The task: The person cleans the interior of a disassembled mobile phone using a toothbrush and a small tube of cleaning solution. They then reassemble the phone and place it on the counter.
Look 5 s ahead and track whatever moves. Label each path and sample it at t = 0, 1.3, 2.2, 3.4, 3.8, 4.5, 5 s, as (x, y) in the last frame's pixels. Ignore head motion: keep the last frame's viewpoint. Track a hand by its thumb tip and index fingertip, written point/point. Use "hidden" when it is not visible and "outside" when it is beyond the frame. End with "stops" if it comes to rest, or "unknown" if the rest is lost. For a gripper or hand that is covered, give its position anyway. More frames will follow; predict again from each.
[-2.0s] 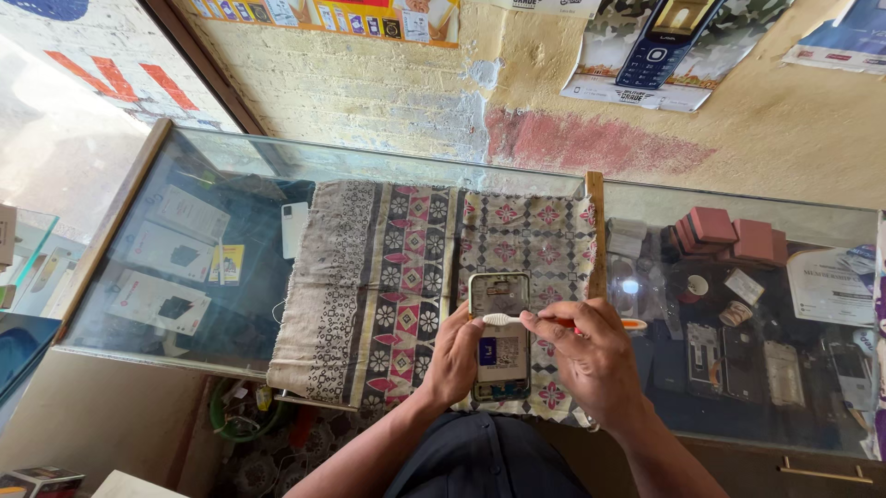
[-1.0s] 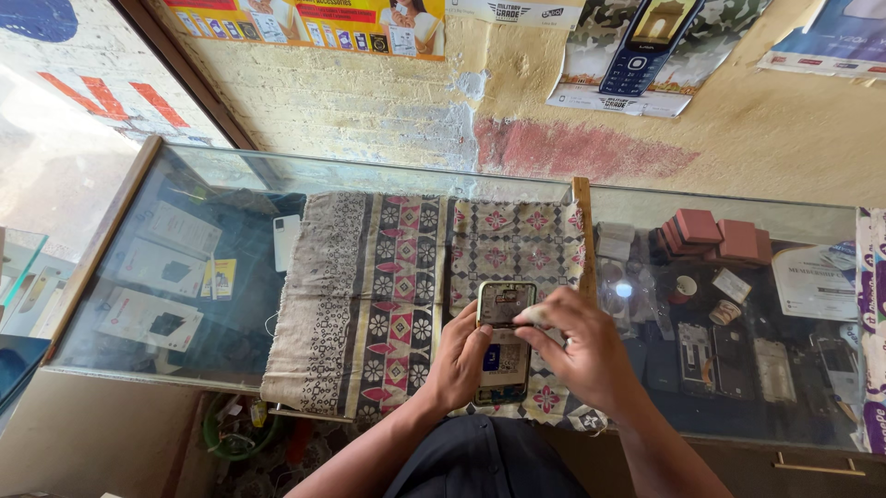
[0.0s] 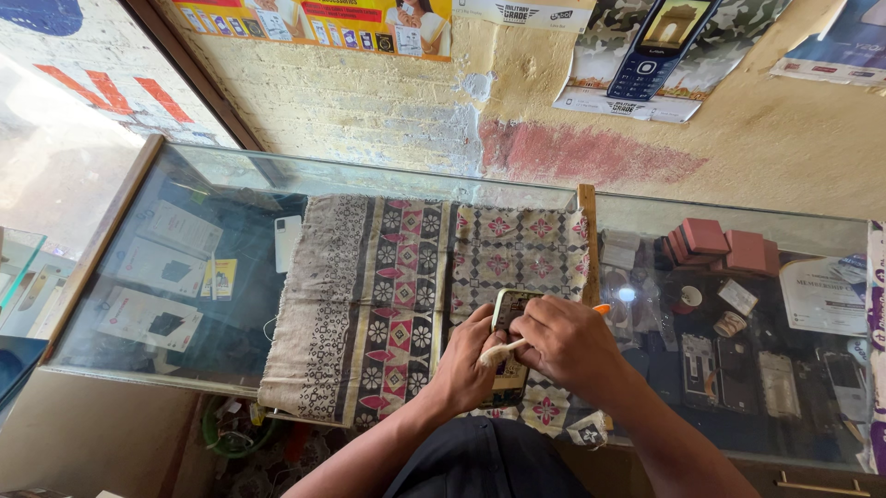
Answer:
white and orange toothbrush: (543, 335) (579, 319) (617, 334) (567, 365) (559, 348) (594, 292) (600, 310)
left hand: (501, 327)/(513, 337) (489, 330)/(519, 325) (480, 331)/(513, 325) (499, 339)/(514, 335) (493, 329)/(508, 340) (484, 326)/(513, 321) (475, 327)/(505, 324)
right hand: (513, 350)/(519, 328) (553, 322)/(559, 323) (573, 345)/(567, 349) (539, 352)/(535, 332) (523, 345)/(534, 327) (589, 300)/(574, 260) (568, 317)/(551, 306)

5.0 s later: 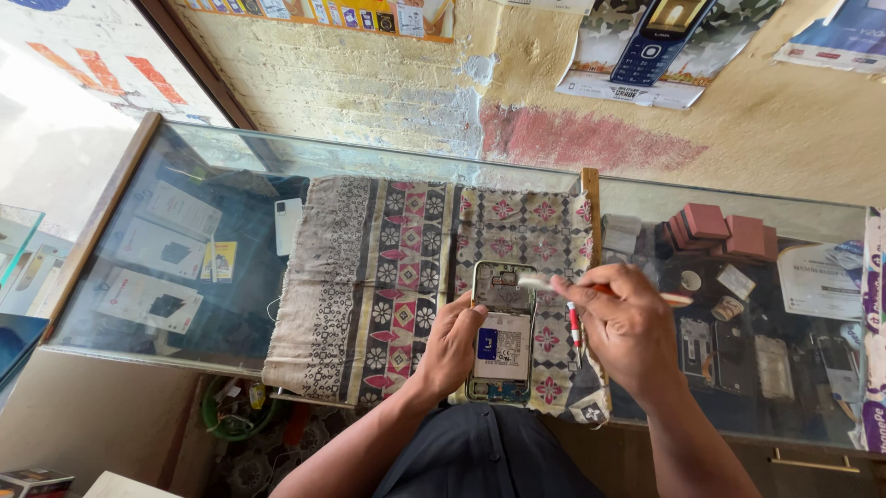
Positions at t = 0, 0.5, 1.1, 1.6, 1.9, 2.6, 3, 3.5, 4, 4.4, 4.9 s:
opened mobile phone: (503, 333) (497, 338) (482, 340) (475, 348) (478, 355) (480, 350) (477, 346) (472, 344) stops
white and orange toothbrush: (605, 290) (611, 289) (590, 303) (571, 297) (579, 318) (572, 314) (558, 311) (542, 311) stops
left hand: (480, 307)/(509, 304) (475, 309)/(504, 311) (464, 313)/(494, 318) (455, 318)/(480, 324) (456, 323)/(478, 340) (467, 321)/(500, 321) (464, 318)/(498, 319) (458, 316)/(492, 315) (453, 314)/(489, 312) (453, 311)/(486, 315) (454, 315)/(479, 321)
right hand: (572, 297)/(556, 286) (573, 293)/(558, 280) (554, 297)/(553, 290) (553, 288)/(554, 271) (533, 306)/(525, 298) (522, 290)/(528, 294) (512, 287)/(520, 283) (508, 278)/(516, 278) (502, 283)/(504, 272) (507, 283)/(505, 269) (509, 286)/(516, 277)

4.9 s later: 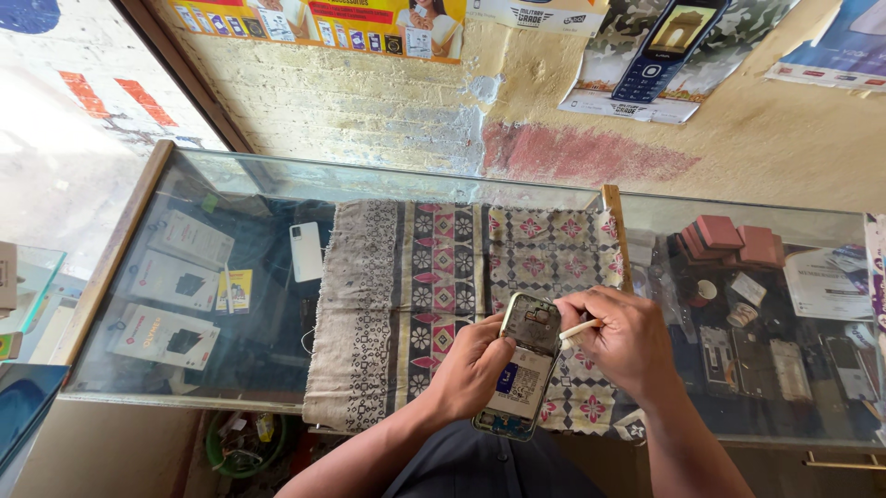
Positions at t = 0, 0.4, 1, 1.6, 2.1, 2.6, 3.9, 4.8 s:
opened mobile phone: (519, 367) (525, 373) (521, 404) (537, 414) (561, 413) (582, 406) (576, 363) (579, 355)
white and orange toothbrush: (591, 325) (597, 330) (594, 352) (615, 344) (644, 366) (670, 376) (664, 379) (653, 384)
left hand: (508, 340)/(529, 344) (513, 347)/(532, 344) (511, 377)/(531, 374) (521, 388)/(545, 383) (545, 389)/(572, 386) (563, 387)/(593, 382) (553, 338)/(582, 331) (557, 333)/(588, 322)
right hand: (559, 308)/(564, 298) (568, 322)/(571, 315) (560, 360)/(576, 347) (576, 352)/(567, 341) (596, 361)/(587, 338) (616, 372)/(611, 329) (607, 357)/(599, 346) (605, 362)/(599, 364)

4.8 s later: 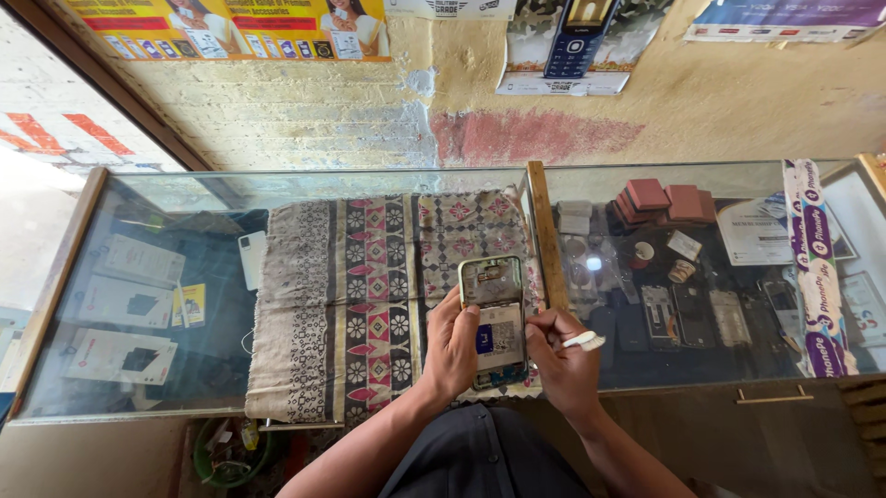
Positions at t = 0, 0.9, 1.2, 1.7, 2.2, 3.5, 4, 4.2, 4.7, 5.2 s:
opened mobile phone: (494, 322) (492, 325) (490, 319) (476, 323) (481, 321) (490, 321) (485, 318) (487, 316) (486, 308) (473, 295)
white and orange toothbrush: (573, 342) (564, 337) (551, 339) (559, 343) (532, 360) (541, 352) (568, 345) (559, 371) (546, 348) (586, 314)
left hand: (472, 304)/(502, 291) (472, 311)/(498, 296) (474, 324)/(488, 306) (456, 309)/(483, 295) (461, 319)/(479, 306) (469, 306)/(483, 311) (465, 300)/(494, 291) (469, 303)/(487, 299) (471, 303)/(481, 306) (441, 277)/(450, 286)
right hand: (529, 327)/(525, 330) (526, 319)/(522, 332) (514, 324)/(510, 327) (515, 330)/(508, 327) (506, 333)/(512, 327) (518, 325)/(528, 337) (524, 328)/(521, 322) (521, 329)/(525, 320) (507, 331)/(518, 321) (559, 295)/(553, 311)

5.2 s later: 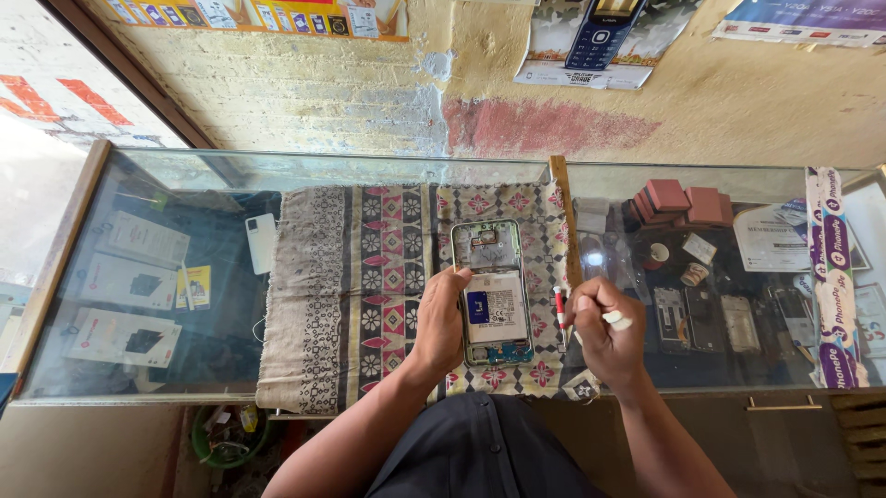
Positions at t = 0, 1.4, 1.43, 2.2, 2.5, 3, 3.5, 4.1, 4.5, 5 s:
opened mobile phone: (491, 292) (497, 304) (492, 307) (486, 309) (485, 311) (472, 304) stops
white and orange toothbrush: (611, 318) (568, 348) (566, 350) (560, 386) (566, 376) (560, 330) (522, 369) (517, 369) (512, 369) (505, 370)
left hand: (460, 273)/(469, 282) (456, 294)/(501, 290) (453, 295)/(501, 289) (447, 300)/(505, 289) (446, 300)/(506, 291) (434, 294)/(486, 278) stops
right hand: (583, 298)/(575, 313) (526, 328)/(524, 307) (525, 330)/(521, 308) (517, 350)/(524, 337) (519, 353)/(525, 341) (547, 301)/(536, 276) (510, 322)/(518, 286) (493, 365)/(490, 347) (494, 368)/(491, 348) (516, 336)/(516, 324)

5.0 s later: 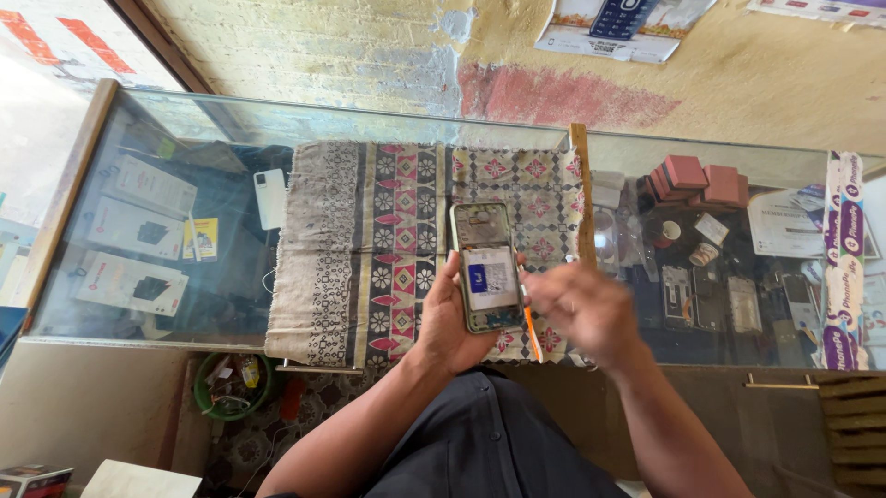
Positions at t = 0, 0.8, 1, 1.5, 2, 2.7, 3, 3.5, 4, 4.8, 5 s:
opened mobile phone: (486, 267) (446, 256) (462, 256) (481, 251) (486, 248) (497, 240) (500, 243) stops
thin metal tool with yellow band: (517, 257) (517, 257) (517, 257) (528, 250) (628, 234) (528, 313) (524, 313) (561, 300) (556, 324) (562, 318) (593, 295)
left hand: (450, 252)/(504, 246) (412, 250)/(453, 239) (427, 254)/(469, 244) (495, 324)/(490, 238) (500, 302)/(490, 236) (508, 300)/(496, 231) (504, 299)/(489, 227) (506, 301)/(499, 230) (509, 305)/(500, 234) (503, 309)/(503, 237) (502, 301)/(497, 232)
right hand: (530, 297)/(530, 285) (534, 266)/(537, 264) (507, 267)/(521, 266) (513, 261)/(523, 256) (600, 275)/(605, 262) (535, 324)/(523, 289) (526, 302)/(523, 291) (537, 305)/(550, 293) (540, 322)/(545, 302) (539, 316)/(549, 304) (564, 296)/(569, 290)

